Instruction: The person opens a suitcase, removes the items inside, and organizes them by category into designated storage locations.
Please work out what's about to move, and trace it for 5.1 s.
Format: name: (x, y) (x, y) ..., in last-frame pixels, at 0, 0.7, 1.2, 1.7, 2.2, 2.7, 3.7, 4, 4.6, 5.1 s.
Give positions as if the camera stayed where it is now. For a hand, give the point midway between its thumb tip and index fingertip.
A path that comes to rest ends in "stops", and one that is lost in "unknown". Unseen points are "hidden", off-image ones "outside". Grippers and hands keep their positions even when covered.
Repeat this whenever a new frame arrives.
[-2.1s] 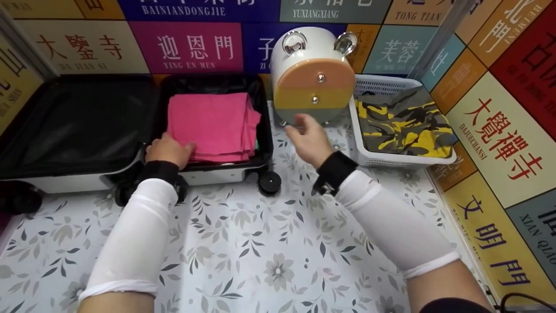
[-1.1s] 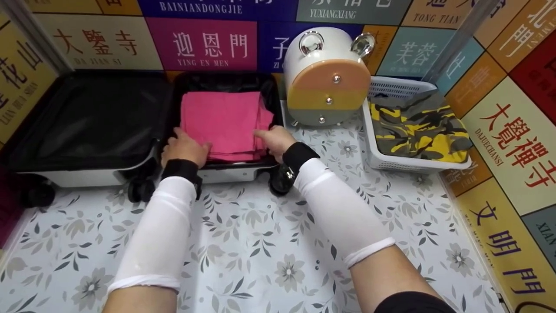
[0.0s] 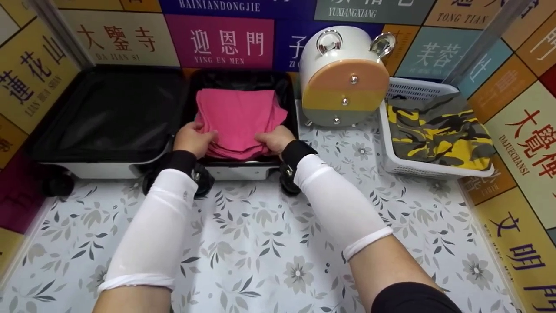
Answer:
pink folded cloth: (239, 123) (238, 120) (238, 114) (244, 87) (334, 60) (472, 80) (433, 127) stops
green tie-dye cloth: hidden hidden (253, 132) (253, 132) (253, 132) (253, 132) (253, 132) (253, 132) (243, 123) (239, 121)
left hand: (213, 125) (217, 128) (224, 121) (230, 112) (255, 106) (224, 124) (218, 131) (214, 134) (214, 134) (220, 134)
right hand: (263, 134) (263, 129) (261, 130) (276, 111) (369, 83) (499, 78) (467, 139) unknown

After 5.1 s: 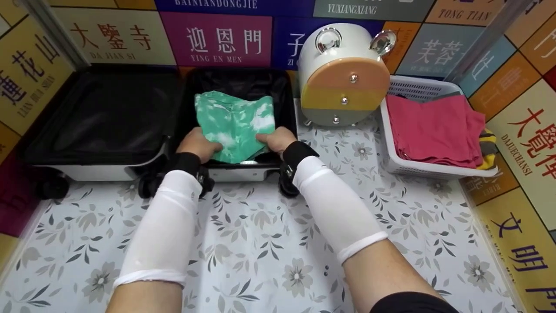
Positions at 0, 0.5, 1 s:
green tie-dye cloth: (235, 124) (234, 119) (231, 82)
left hand: (217, 135) (221, 129) (221, 107)
right hand: (268, 136) (268, 128) (276, 96)

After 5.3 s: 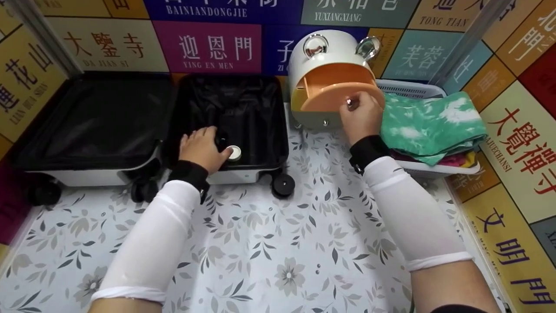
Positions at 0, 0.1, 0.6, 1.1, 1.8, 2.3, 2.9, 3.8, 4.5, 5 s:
small round white jar: (234, 153) (234, 153) (238, 153) (238, 157) (271, 127) (314, 77) (319, 86) (320, 95) hidden hidden
orange organizer drawer: (342, 94) (344, 95) (346, 98) (339, 98) (339, 98) (339, 98) (339, 98) (339, 98) (336, 84) (334, 78)
left hand: (230, 135) (235, 141) (247, 151) (245, 153) (278, 121) (254, 118) (225, 124) unknown
right hand: (353, 97) (353, 100) (358, 106) (338, 119) (273, 121) (317, 75) (327, 84) (325, 97) (330, 102) (327, 95)

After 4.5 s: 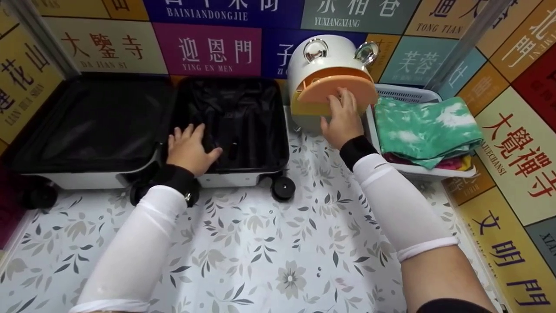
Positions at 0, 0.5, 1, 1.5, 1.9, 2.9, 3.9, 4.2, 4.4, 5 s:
yellow organizer drawer: (316, 108) (316, 108) (327, 105) (330, 104) (335, 114) (339, 125) stops
black lipstick tube: (234, 146) (234, 146) (234, 146) (234, 146) (234, 146) (236, 145) (291, 130) (312, 108) (339, 89) (334, 113)
right hand: (329, 105) (326, 98) (333, 105) (331, 107) (336, 120) (339, 140) (290, 134) (311, 111) (340, 89) (342, 112)

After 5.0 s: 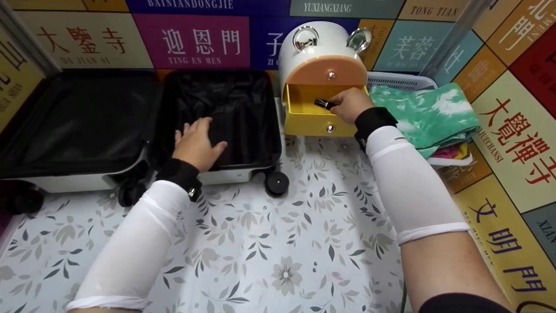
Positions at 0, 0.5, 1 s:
right hand: (335, 102) (337, 98) (327, 122)

